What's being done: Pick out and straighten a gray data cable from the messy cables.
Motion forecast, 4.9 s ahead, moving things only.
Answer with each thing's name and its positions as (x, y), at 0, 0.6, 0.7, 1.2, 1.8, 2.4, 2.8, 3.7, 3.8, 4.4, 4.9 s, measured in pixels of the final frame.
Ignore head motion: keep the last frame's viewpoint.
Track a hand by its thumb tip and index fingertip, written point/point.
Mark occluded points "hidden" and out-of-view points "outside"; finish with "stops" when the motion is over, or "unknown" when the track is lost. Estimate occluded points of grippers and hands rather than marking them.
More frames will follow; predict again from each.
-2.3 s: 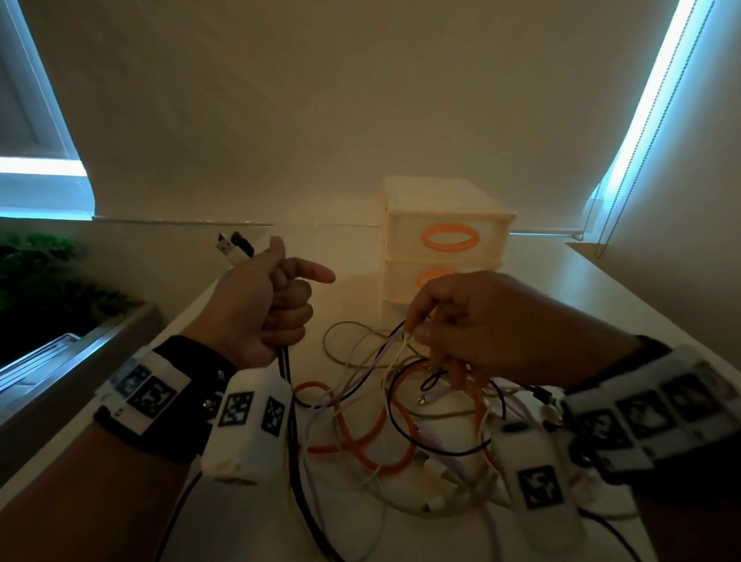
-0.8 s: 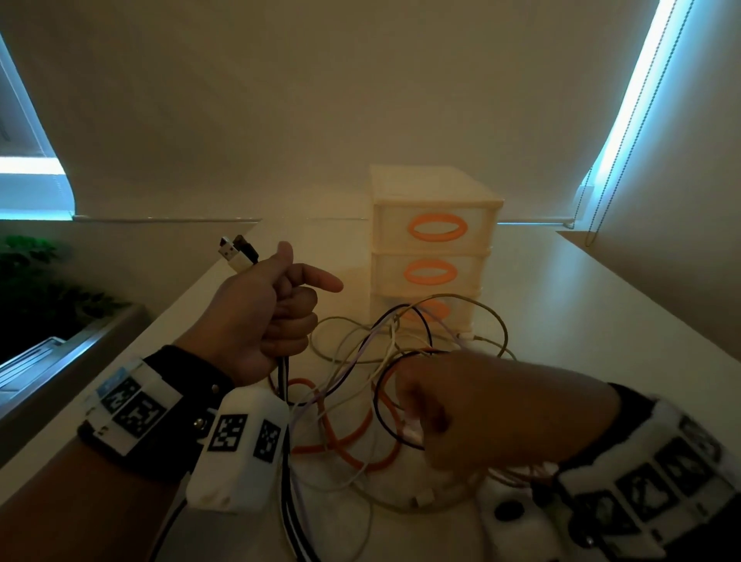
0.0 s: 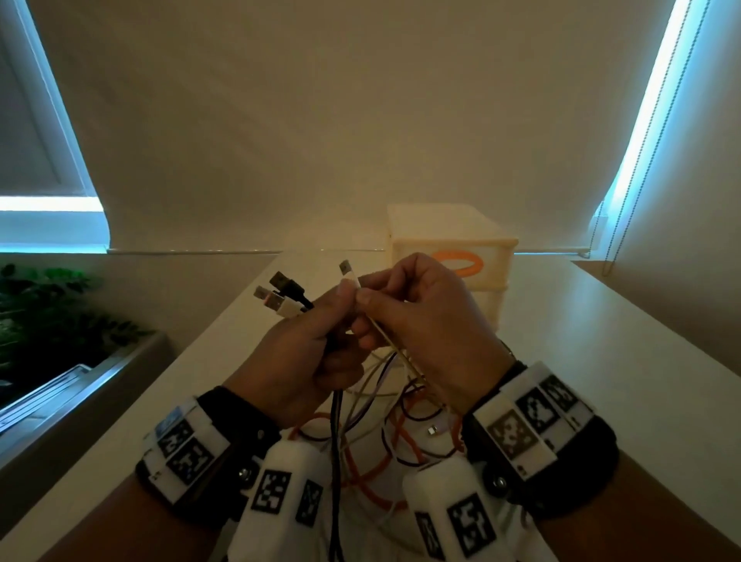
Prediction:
bunch of black USB cables: (336, 406) (338, 401) (332, 401) (323, 380) (330, 383) (333, 382) (309, 380) (311, 379) (330, 388) (340, 388) (305, 380)
gray data cable: (389, 342) (370, 334) (362, 337) (351, 334) (410, 332) (354, 330) (369, 347) (381, 343) (406, 348) (344, 342) (375, 341)
left hand: (348, 281)/(391, 300) (339, 274)/(378, 290) (335, 273)/(373, 301) (286, 257)/(324, 266) (376, 304)/(396, 361) (307, 265)/(361, 256) (285, 255)/(332, 241) (306, 260)/(364, 252) (342, 276)/(401, 291) (319, 275)/(373, 274) (304, 261)/(356, 259)
right hand: (362, 293)/(386, 289) (388, 339)/(378, 362) (381, 346)/(370, 368) (398, 360)/(394, 388) (443, 301)/(435, 320) (373, 357)/(373, 382) (412, 361)/(425, 379) (431, 326)/(430, 352) (448, 311)/(446, 337) (357, 374)/(370, 410) (442, 313)/(437, 341)

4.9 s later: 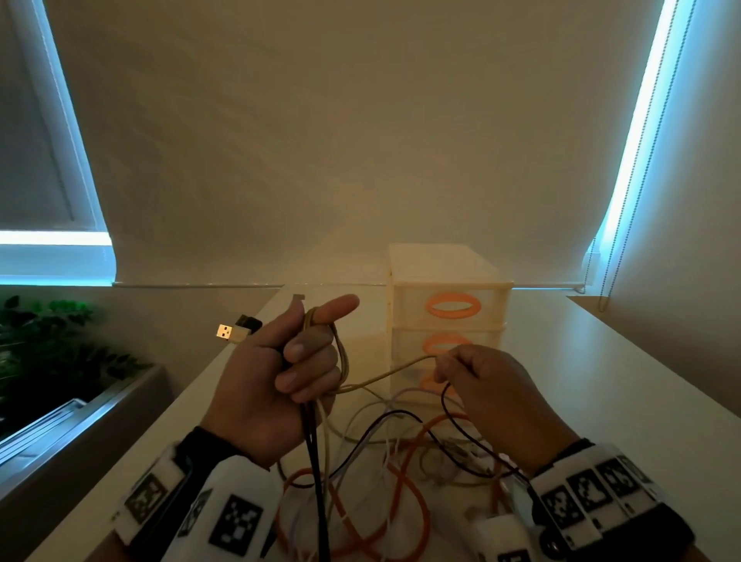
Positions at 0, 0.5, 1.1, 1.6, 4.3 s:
bunch of black USB cables: (309, 423) (325, 440) (342, 435) (319, 424) hidden
gray data cable: (376, 378) (395, 382) (354, 364) (372, 382) hidden
left hand: (310, 305)/(360, 304) (344, 316)/(395, 328) (331, 322)/(384, 323) (309, 310)/(355, 305) unknown
right hand: (442, 355)/(438, 383) (460, 336)/(447, 350) (367, 394)/(379, 412) (417, 372)/(418, 395) unknown

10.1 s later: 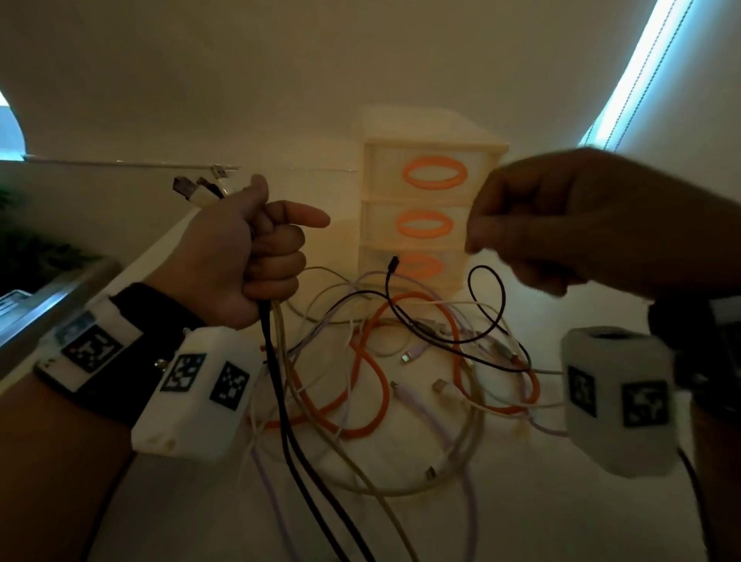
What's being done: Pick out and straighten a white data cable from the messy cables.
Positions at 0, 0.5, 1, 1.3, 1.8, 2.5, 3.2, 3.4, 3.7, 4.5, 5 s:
bunch of black USB cables: hidden (273, 351) (277, 349) (299, 349) (335, 366) (317, 344) (331, 331) (331, 331) (282, 307) (339, 342) (297, 307)
gray data cable: hidden (315, 432) (320, 438) (319, 445) (353, 453) (340, 403) (353, 391) (355, 396) (320, 386) (351, 381) (328, 381)
white data cable: (480, 406) (453, 399) (449, 354) (437, 333) (382, 270) (355, 292) (346, 286) (345, 281) (334, 270) (366, 318) (344, 242)

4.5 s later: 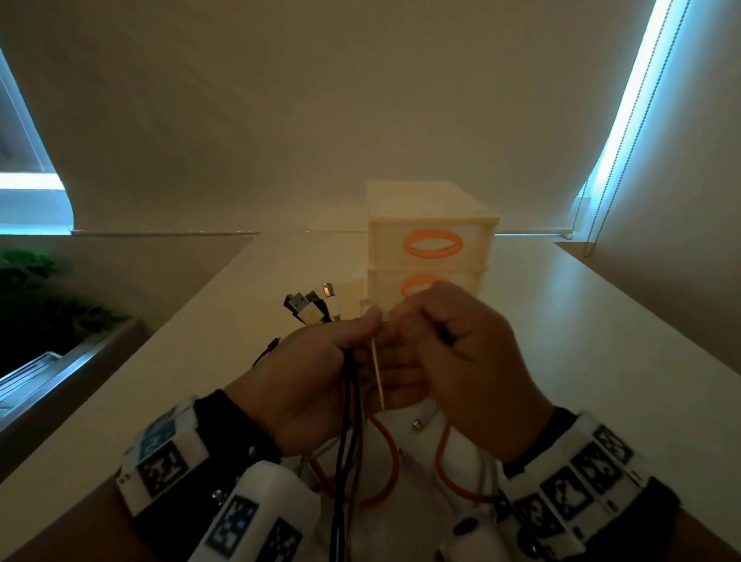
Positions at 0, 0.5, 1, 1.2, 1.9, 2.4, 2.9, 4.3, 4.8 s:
bunch of black USB cables: (347, 411) (308, 377) (268, 366) (276, 369) (346, 409) (305, 382) (286, 373) (304, 431) (313, 386)
gray data cable: (359, 452) (336, 452) (301, 447) (302, 450) (357, 472) (337, 475) (321, 460) (370, 496) (366, 499)
white data cable: (377, 377) (347, 303) (346, 312) (354, 328) (366, 356) (352, 354) (351, 334) (367, 341) (353, 300)
thin black cable: (464, 322) (464, 322) (464, 322) (464, 322) (464, 322) (464, 322) (464, 322) (583, 315) (528, 299)
left hand: (382, 313)/(429, 344) (276, 247)/(327, 239) (252, 236)/(299, 219) (267, 240)/(316, 224) (368, 303)/(412, 338) (294, 259)/(343, 253) (265, 236)/(311, 223) (372, 306)/(413, 355) (300, 270)/(338, 267)
right hand: (401, 308)/(395, 333) (405, 339)/(406, 380) (445, 320)/(449, 341) (446, 318)/(448, 338) (385, 316)/(382, 330) (375, 380)/(361, 376) (433, 339)/(414, 339) (416, 320)/(432, 327) (404, 330)/(385, 291)

